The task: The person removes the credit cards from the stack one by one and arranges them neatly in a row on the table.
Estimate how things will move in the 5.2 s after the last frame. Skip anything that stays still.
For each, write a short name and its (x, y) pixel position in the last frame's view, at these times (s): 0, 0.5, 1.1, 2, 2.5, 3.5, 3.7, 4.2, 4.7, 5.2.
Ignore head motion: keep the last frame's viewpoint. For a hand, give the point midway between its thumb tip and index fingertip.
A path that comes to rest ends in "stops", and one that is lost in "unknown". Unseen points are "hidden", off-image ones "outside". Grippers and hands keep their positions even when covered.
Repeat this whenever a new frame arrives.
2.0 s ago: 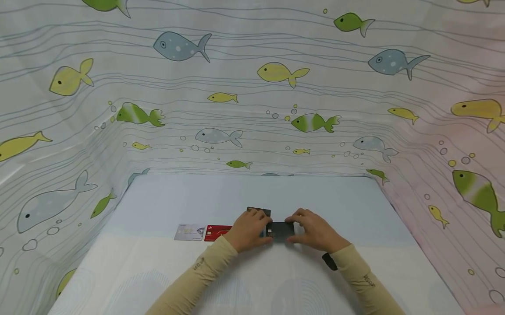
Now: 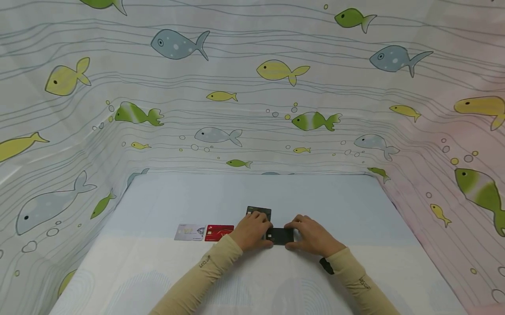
left hand: (267, 237) (267, 237) (267, 233) (247, 213) stops
right hand: (282, 240) (282, 240) (284, 239) (278, 224) (269, 215) (260, 216) stops

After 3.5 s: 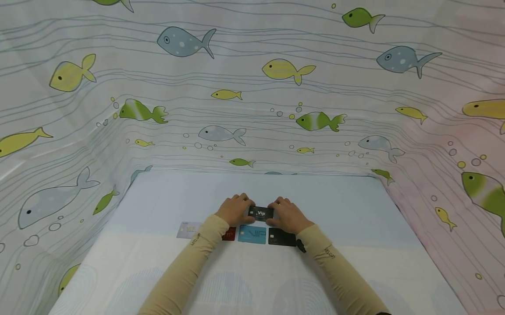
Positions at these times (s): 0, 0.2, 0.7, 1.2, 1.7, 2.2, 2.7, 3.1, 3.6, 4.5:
black VIP card: (261, 214) (261, 213) (261, 212) (261, 213) (261, 213) (261, 213) (270, 215) (281, 226) (292, 230) (303, 233)
left hand: (250, 213) (250, 213) (250, 214) (249, 213) (250, 214) (250, 216) (258, 217) (269, 227) (279, 230) (291, 234)
right hand: (263, 215) (263, 216) (262, 215) (262, 216) (262, 216) (263, 217) (272, 219) (283, 229) (294, 233) (306, 235)

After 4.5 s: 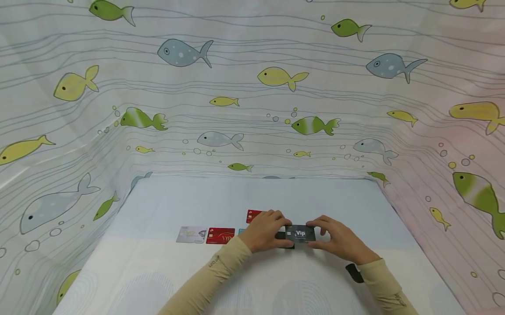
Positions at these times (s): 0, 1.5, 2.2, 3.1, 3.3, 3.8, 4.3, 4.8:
left hand: (288, 235) (297, 240) (297, 241) (297, 242) (297, 242) (297, 242) (294, 237) (271, 223)
right hand: (303, 237) (313, 241) (312, 242) (312, 243) (312, 243) (312, 243) (307, 239) (297, 229)

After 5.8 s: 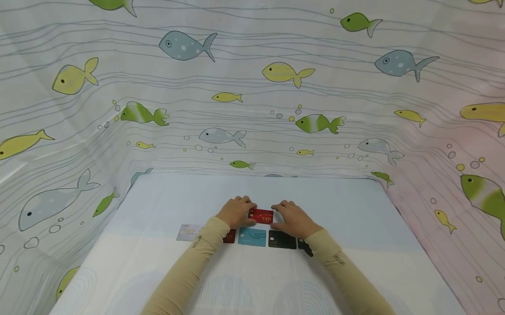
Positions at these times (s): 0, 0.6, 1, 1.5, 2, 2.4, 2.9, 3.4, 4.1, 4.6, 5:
red VIP card: (261, 216) (261, 216) (261, 216) (261, 215) (261, 215) (261, 216) (262, 216) (273, 220) (291, 229) (308, 233) (317, 237)
left hand: (251, 215) (251, 216) (251, 216) (251, 216) (251, 216) (251, 217) (251, 217) (263, 221) unknown
right hand: (267, 218) (263, 219) (263, 219) (261, 219) (261, 218) (261, 218) (262, 219) (273, 223) (293, 232) (309, 235) (319, 239)

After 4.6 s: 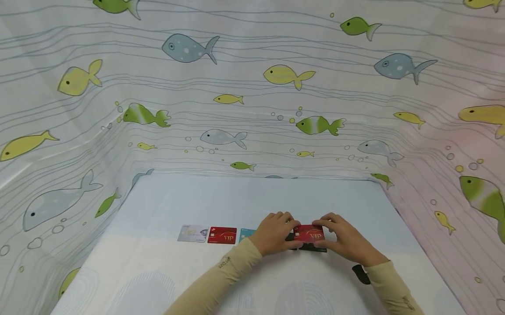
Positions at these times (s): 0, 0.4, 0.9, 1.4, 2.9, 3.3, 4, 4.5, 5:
red VIP card: (309, 234) (318, 237) (328, 240) (337, 245) (344, 244) (344, 245) (340, 246) stops
left hand: (297, 235) (306, 238) (315, 242) (322, 245) (331, 246) (331, 246) (325, 235) (316, 230) (304, 226)
right hand: (310, 236) (320, 239) (329, 243) (337, 246) (344, 245) (344, 249) (340, 233) (330, 224) (324, 220)

